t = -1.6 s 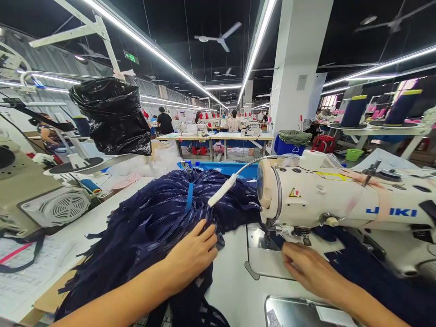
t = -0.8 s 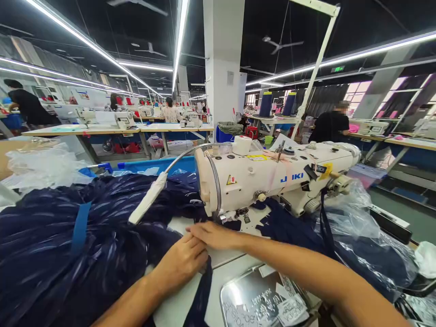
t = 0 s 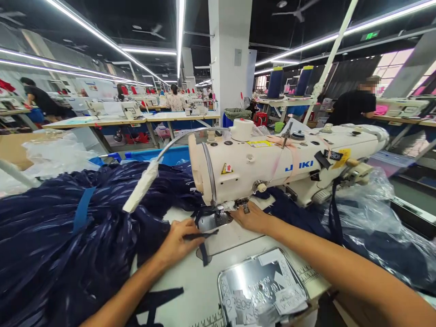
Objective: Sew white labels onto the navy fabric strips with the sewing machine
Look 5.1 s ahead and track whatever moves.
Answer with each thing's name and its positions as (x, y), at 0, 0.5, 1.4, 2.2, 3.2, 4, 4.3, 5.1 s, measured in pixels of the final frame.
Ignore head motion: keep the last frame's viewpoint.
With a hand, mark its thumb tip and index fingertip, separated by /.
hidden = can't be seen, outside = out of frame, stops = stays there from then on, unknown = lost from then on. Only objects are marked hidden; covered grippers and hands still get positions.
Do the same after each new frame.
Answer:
long navy fabric strip: (199, 240) (217, 243) (221, 261) (219, 266) (219, 234) (216, 239) (215, 238) (220, 235)
white printed label: hidden (262, 261) (220, 246) (222, 240) hidden hidden hidden hidden
short navy fabric tab: hidden hidden hidden hidden hidden (230, 228) (228, 221) (221, 221)
left hand: (202, 239)/(202, 241) (216, 237)/(220, 240) (225, 239)/(222, 251) (227, 244)/(223, 248) (218, 238)/(215, 245) (211, 243)/(211, 248) (210, 243)/(211, 248) (213, 242)/(218, 238)
right hand: (232, 214)/(231, 216) (264, 258)/(272, 264) (226, 237)/(227, 242) (223, 239)/(227, 242) (269, 198)/(263, 199) (229, 232)/(229, 225) (234, 225)/(232, 228) (229, 228)/(229, 236)

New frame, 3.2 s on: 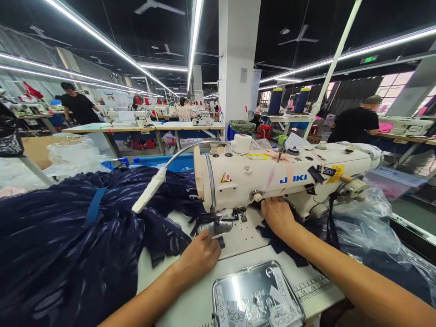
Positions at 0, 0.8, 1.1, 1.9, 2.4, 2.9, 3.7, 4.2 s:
long navy fabric strip: (218, 241) (214, 245) (214, 245) (218, 242) (219, 243) (217, 244) (219, 232) (220, 231)
short navy fabric tab: hidden (229, 236) (227, 229) (221, 228) (219, 228) (217, 229) (217, 224) (217, 224)
left hand: (216, 245)/(213, 252) (209, 249)/(209, 254) (209, 249)/(209, 255) (212, 248)/(216, 245) (212, 248)/(214, 250) (211, 259)/(216, 261) (220, 245)/(225, 246) (221, 242)/(225, 242)
right hand: (268, 208)/(263, 209) (228, 239)/(228, 233) (232, 233)/(231, 236) (227, 236)/(227, 244) (226, 241)/(220, 243) (229, 246)/(220, 243) (232, 234)/(220, 231) (233, 230)/(220, 228)

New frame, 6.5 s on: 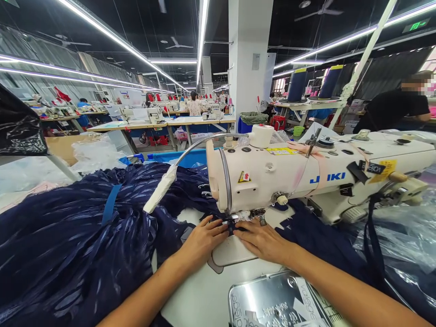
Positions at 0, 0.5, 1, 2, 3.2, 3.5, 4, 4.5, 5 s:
long navy fabric strip: (230, 226) (230, 224) (227, 223) (217, 211) (216, 206) (216, 210) hidden hidden hidden
left hand: (221, 240)/(231, 236) (220, 238)/(231, 234) (221, 230)/(225, 228) (219, 224)/(222, 223) (217, 219)/(222, 219) (220, 228)/(225, 226) outside outside outside
right hand: (244, 238)/(234, 235) (240, 240)/(233, 233) (242, 235)/(235, 223) (255, 239)/(250, 244) (258, 225)/(252, 229) (270, 234)/(252, 228) outside unknown

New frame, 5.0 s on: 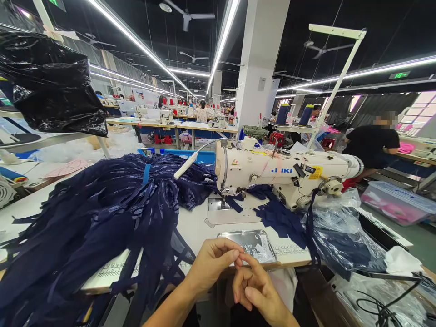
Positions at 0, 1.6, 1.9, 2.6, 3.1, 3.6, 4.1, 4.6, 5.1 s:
tied bundle of navy fabric: (116, 218) (116, 218) (112, 219) (97, 221) (124, 198) (134, 195) stops
long navy fabric strip: hidden hidden hidden (172, 217) (205, 210) (229, 203) (225, 201) (223, 200) (209, 197)
white printed label: hidden hidden hidden hidden hidden hidden (270, 240) (257, 228) (246, 211)
left hand: (243, 251)/(245, 256) (193, 253)/(197, 257) (168, 218)/(167, 222) (162, 212)/(163, 227) (195, 200)/(195, 206) (223, 215)/(220, 225) (224, 209)/(218, 215) (226, 210)/(224, 215) (228, 225)/(235, 209)
right hand: (248, 293)/(237, 255) (242, 267)/(244, 282) unknown

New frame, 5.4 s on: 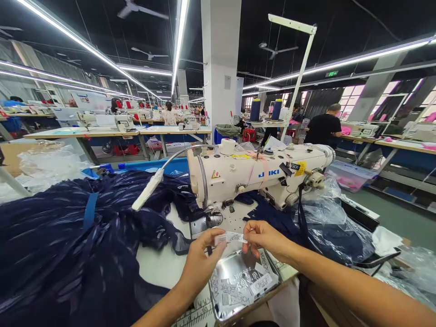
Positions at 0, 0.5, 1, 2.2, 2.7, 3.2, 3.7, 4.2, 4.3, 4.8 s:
white printed label: (231, 238) (223, 241) (228, 244) (224, 247) (225, 248) (248, 214) (220, 265) (221, 265) (218, 260) (233, 226)
left hand: (225, 243)/(226, 235) (219, 243)/(217, 251) (227, 247)/(226, 256) (224, 249)/(222, 252) (225, 249)/(222, 255) (219, 253)/(215, 267) (222, 253)/(221, 259) (218, 254)/(221, 258) (219, 252)/(223, 253) (228, 228)/(235, 229)
right hand: (242, 237)/(246, 238) (238, 243)/(243, 243) (235, 239)/(235, 244) (225, 244)/(224, 248) (226, 246)/(223, 250) (241, 223)/(239, 228) (231, 259)/(215, 261) (227, 278)/(213, 257) (223, 296)/(214, 254) (237, 228)/(232, 222)

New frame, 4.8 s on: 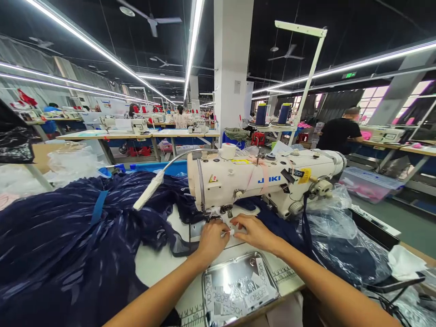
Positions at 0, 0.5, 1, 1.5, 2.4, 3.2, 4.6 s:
white printed label: (231, 232) (225, 231) (226, 231) (226, 230) (228, 230) (226, 236) (224, 295)
left hand: (226, 233)/(233, 235) (220, 234)/(226, 231) (224, 235)/(231, 227) (223, 236)/(232, 230) (223, 235)/(233, 232) (226, 240)/(228, 237) (224, 300)/(221, 316)
right hand: (235, 234)/(231, 227) (232, 230)/(231, 233) (233, 230)/(230, 233) (233, 230)/(230, 234) (234, 231)/(232, 236) (233, 235)/(233, 239) (231, 289)/(232, 291)

